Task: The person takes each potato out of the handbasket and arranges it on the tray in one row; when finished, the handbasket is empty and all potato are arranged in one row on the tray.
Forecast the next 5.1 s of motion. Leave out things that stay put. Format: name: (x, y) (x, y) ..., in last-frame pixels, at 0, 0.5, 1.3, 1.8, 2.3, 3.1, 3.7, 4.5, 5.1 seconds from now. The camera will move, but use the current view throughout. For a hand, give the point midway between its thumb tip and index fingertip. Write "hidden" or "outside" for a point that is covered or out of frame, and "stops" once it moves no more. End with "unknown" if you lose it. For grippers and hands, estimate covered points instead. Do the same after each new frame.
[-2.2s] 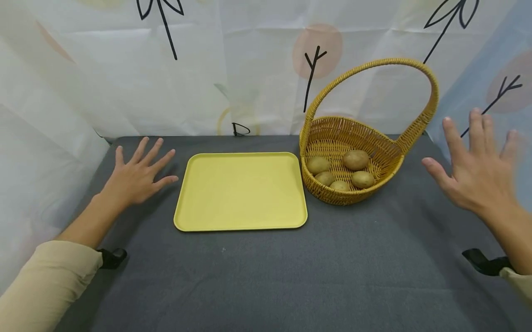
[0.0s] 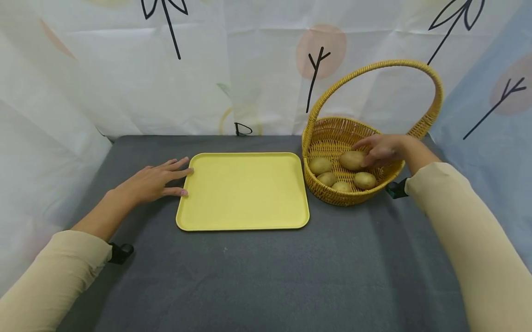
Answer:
large brown potato: (352, 160) (348, 163) (326, 158) (259, 190) (213, 205) (199, 211) stops
right hand: (356, 157) (350, 160) (328, 156) (260, 190) (211, 206) (196, 208) (260, 195) (356, 161) (359, 173)

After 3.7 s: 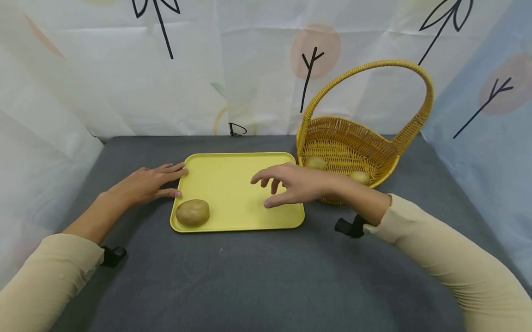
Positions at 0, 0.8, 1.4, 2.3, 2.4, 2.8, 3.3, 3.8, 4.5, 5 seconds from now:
small yellowish potato: (359, 177) (359, 177) (359, 177) (353, 178) (352, 174) (340, 162) (276, 179) (233, 206) (221, 210) (221, 211)
right hand: (256, 195) (350, 160) (353, 172) (350, 178) (349, 175) (337, 165) (272, 182) (228, 211) (217, 213) (253, 207)

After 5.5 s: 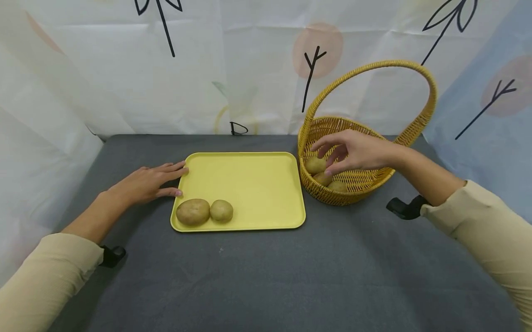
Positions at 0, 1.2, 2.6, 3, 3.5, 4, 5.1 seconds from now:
round yellowish potato: (338, 187) (337, 187) (326, 167) (282, 195) (249, 213) (242, 214) (249, 209)
right hand: (317, 164) (335, 185) (328, 164) (284, 192) (249, 214) (242, 210) (317, 168)

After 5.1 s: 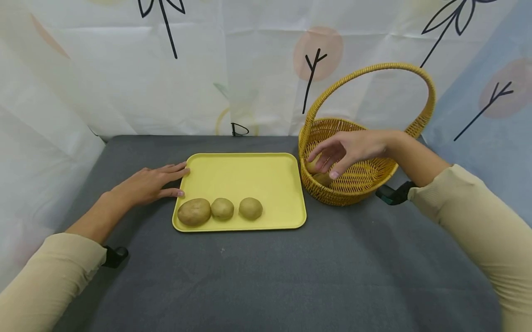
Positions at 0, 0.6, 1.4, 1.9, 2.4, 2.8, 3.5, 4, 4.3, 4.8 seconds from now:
oblong brown potato: (322, 179) (322, 179) (324, 182) (324, 181) (325, 179) (328, 170) (287, 197) (271, 203) (265, 205) (261, 206)
right hand: (318, 169) (327, 173) (325, 181) (323, 182) (321, 179) (327, 169) (286, 193) (270, 202) (265, 203) (265, 202)

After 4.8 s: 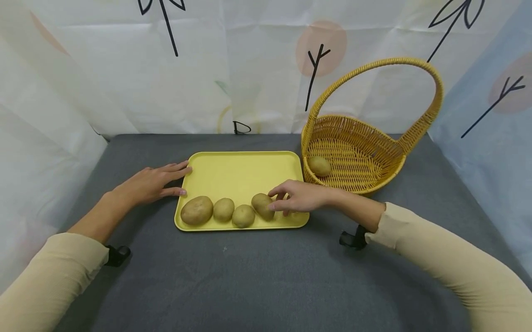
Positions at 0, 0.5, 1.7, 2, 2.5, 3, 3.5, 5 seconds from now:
oval yellowish potato: (319, 166) (319, 166) (319, 166) (319, 166) (320, 166) (328, 154) (313, 173) (287, 203)
right hand: (267, 201) (304, 169) (317, 156) (316, 161) (316, 162) (326, 152) (310, 171) (285, 201)

